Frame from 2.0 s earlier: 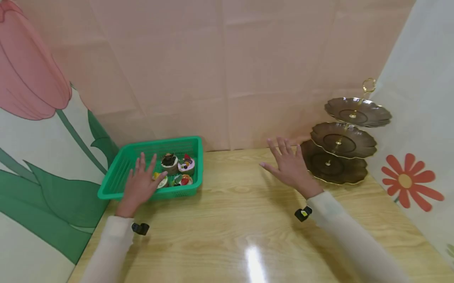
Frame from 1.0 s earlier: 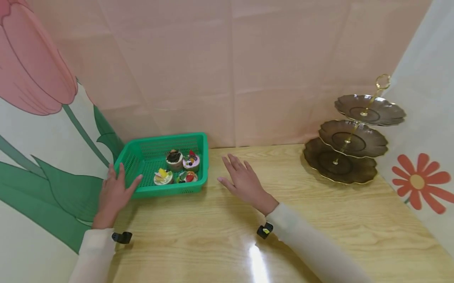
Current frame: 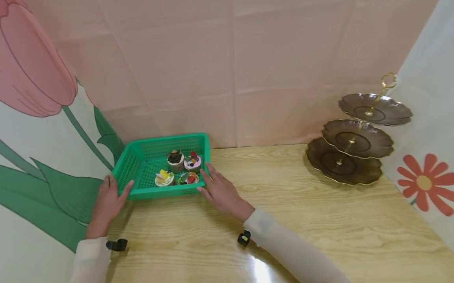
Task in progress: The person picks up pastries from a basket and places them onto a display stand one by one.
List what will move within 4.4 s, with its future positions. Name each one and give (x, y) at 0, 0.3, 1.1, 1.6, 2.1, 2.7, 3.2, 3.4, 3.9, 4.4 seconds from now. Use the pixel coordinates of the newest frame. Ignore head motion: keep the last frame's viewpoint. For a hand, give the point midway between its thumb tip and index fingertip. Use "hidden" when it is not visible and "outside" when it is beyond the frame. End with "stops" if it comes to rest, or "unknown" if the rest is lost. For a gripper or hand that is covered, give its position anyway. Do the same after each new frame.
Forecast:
green plastic basket: (163, 165) (163, 165) (178, 170) (195, 174) (196, 175) (213, 175) (221, 176) stops
pink frosted fruit cupcake: (193, 163) (193, 162) (208, 166) (225, 171) (223, 170) (238, 172) (246, 173) stops
cream cupcake with strawberry and green leaf: (189, 179) (190, 179) (205, 185) (223, 191) (223, 191) (239, 193) (248, 194) stops
white cupcake with yellow topping: (165, 179) (165, 179) (180, 185) (197, 190) (196, 190) (212, 190) (220, 192) stops
left hand: (128, 179) (127, 180) (142, 186) (159, 191) (160, 192) (178, 192) (187, 195) (185, 194) (183, 180) (185, 181)
right hand: (207, 179) (209, 179) (227, 186) (247, 193) (247, 194) (265, 195) (274, 197) (274, 197) (274, 177) (257, 167)

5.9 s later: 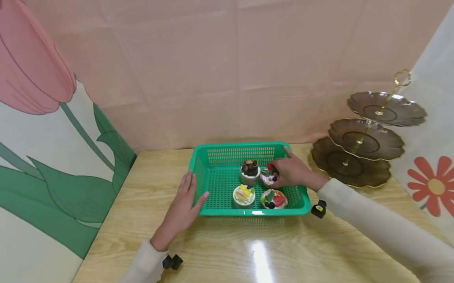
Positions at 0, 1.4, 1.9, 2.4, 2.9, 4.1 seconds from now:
pink frosted fruit cupcake: (270, 177) (284, 160) (304, 158) (328, 150) (356, 132) (382, 104)
right hand: (281, 179) (292, 159) (310, 157) (338, 150) (366, 130) (400, 97)

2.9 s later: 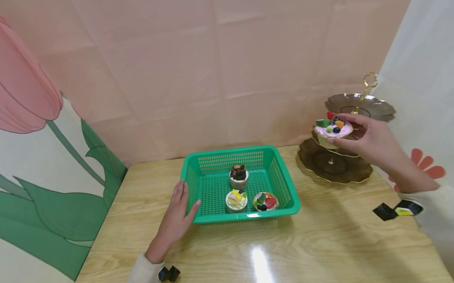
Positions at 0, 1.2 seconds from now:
pink frosted fruit cupcake: (333, 131) (354, 104)
right hand: (342, 129) (370, 98)

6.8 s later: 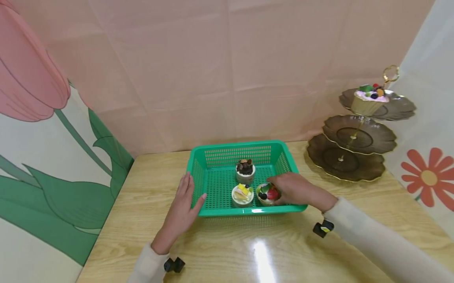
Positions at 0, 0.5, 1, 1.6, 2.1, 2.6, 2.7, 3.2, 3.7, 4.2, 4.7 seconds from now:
cream cupcake with strawberry and green leaf: (269, 193) (268, 194) (267, 192) (264, 186) (269, 175) (274, 171) (275, 169) (293, 162) (322, 155) (361, 146) (389, 132)
right hand: (278, 196) (280, 199) (279, 196) (276, 186) (278, 177) (282, 173) (284, 172) (301, 163) (330, 157) (369, 150) (397, 138)

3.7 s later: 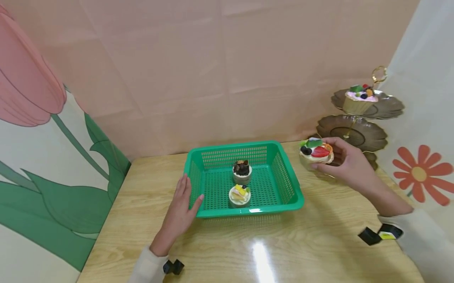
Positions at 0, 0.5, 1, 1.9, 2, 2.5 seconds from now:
cream cupcake with strawberry and green leaf: (316, 153) (351, 144) (378, 129) (414, 99) (412, 98) (402, 94)
right hand: (324, 155) (360, 148) (386, 136) (422, 101) (420, 100) (413, 96)

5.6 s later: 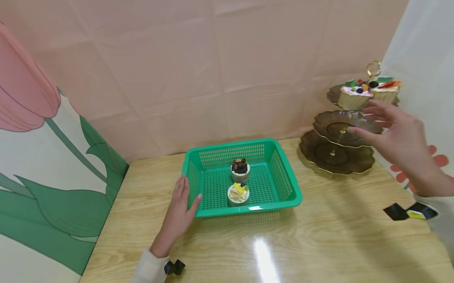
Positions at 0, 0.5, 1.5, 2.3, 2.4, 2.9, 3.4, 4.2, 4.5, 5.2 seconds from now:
white cupcake with yellow topping: (238, 194) (238, 194) (238, 194) (238, 194) (238, 194) (238, 194) (237, 192) (246, 182) (255, 175) (280, 167)
right hand: (367, 114) (314, 143) (262, 183) (251, 192) (250, 193) (249, 194) (248, 193) (256, 182) (266, 174) (292, 165)

